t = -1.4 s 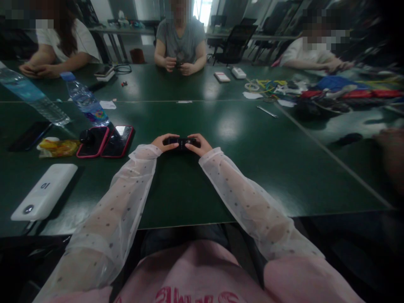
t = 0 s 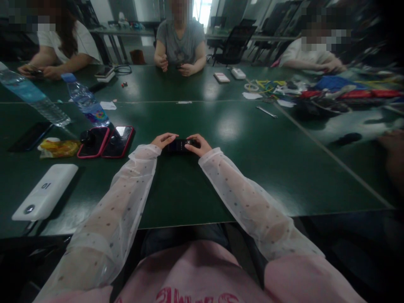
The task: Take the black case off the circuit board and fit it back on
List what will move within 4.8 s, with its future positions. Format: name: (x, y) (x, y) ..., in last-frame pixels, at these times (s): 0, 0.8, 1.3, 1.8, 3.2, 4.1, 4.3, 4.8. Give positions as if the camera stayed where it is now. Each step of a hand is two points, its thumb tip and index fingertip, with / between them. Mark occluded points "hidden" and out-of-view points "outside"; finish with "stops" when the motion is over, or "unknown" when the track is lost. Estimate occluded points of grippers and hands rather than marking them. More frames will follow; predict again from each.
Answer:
black plastic case: (181, 146) (181, 144) (181, 145) (181, 145) (184, 142) (184, 142) (188, 138) (202, 131)
left hand: (176, 136)/(178, 137) (176, 136)/(178, 137) (175, 136)/(178, 138) (174, 134)/(178, 137) (167, 137)/(172, 134) (166, 145)/(172, 136) stops
right hand: (185, 147)/(188, 140) (185, 147)/(187, 138) (184, 147)/(188, 140) (185, 147)/(189, 140) (199, 134)/(199, 133) (187, 150)/(191, 138) (188, 145)/(194, 135) (202, 136)/(210, 130)

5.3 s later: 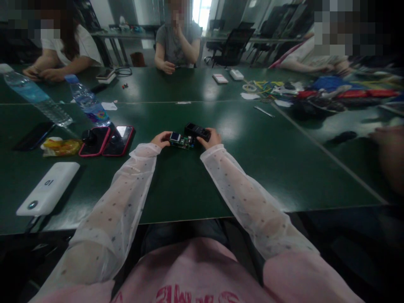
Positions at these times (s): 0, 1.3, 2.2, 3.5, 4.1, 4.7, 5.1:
black plastic case: (198, 132) (198, 132) (192, 130) (180, 142) (180, 145) (180, 141) (181, 142)
right hand: (198, 139)/(205, 130) (198, 139)/(205, 129) (193, 138)/(199, 126) (185, 143)/(185, 137) (184, 145)/(185, 139) (186, 142)/(188, 140) (183, 148)/(186, 138)

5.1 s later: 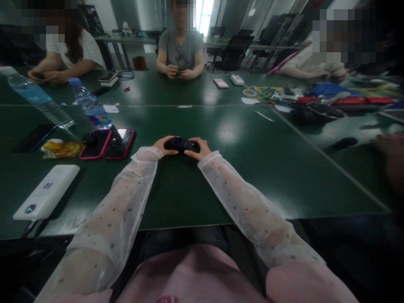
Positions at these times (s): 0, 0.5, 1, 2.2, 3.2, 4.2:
black plastic case: (183, 146) (193, 136) (197, 137) (187, 142) (182, 148) (181, 149)
left hand: (177, 153)/(178, 138) (176, 153)/(177, 139) (175, 152)/(177, 139) (175, 152)/(175, 140) (178, 146)/(179, 138) (177, 143)/(179, 142)
right hand: (185, 153)/(188, 142) (192, 142)/(198, 134) (197, 144)/(203, 134) (188, 150)/(191, 136) (187, 147)/(188, 139) (184, 150)/(185, 145)

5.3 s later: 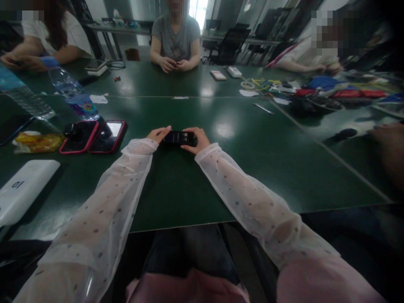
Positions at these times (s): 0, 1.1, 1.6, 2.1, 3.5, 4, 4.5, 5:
black plastic case: (179, 138) (195, 120) (201, 123) (201, 126) (190, 126) (180, 137) (179, 139) (178, 140)
left hand: (170, 127)/(172, 133) (164, 121)/(172, 129) (169, 126)/(173, 130) (171, 127)/(174, 131) (173, 146)/(172, 133) (174, 137)/(172, 126) (175, 134)/(175, 132) (173, 133)/(175, 132)
right hand: (183, 147)/(183, 134) (195, 127)/(202, 118) (201, 130)/(208, 122) (201, 132)/(208, 123) (190, 136)/(196, 121) (184, 146)/(186, 132) (182, 142)/(185, 134) (182, 142)/(184, 135)

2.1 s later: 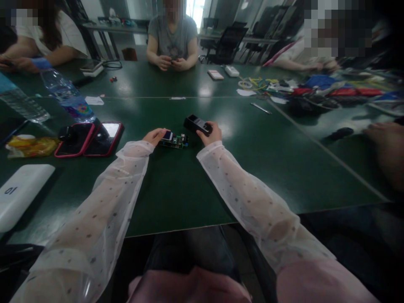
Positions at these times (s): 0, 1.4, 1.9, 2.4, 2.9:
black plastic case: (198, 126) (186, 128) (176, 138) (176, 141) (174, 141)
left hand: (166, 129)/(170, 132) (170, 148)/(168, 134) (170, 139)/(168, 127) (171, 135)/(171, 133) (169, 134)/(171, 133)
right hand: (198, 133)/(205, 123) (186, 137)/(192, 122) (181, 148)/(183, 133) (179, 144)/(182, 135) (178, 143)/(180, 136)

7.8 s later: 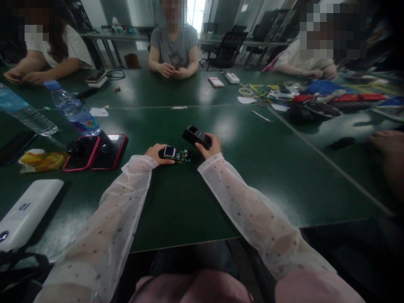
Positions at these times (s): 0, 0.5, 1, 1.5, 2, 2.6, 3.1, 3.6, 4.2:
black plastic case: (197, 138) (181, 151) (178, 155) stops
left hand: (172, 163)/(171, 150) (173, 162)/(170, 149) (169, 146)/(173, 145) (173, 152)/(175, 147) (173, 155)/(174, 147) (174, 151)/(175, 147) (172, 145)/(175, 147) stops
right hand: (196, 145)/(204, 135) (181, 160)/(184, 145) (182, 163)/(181, 149) (182, 155)/(182, 149) stops

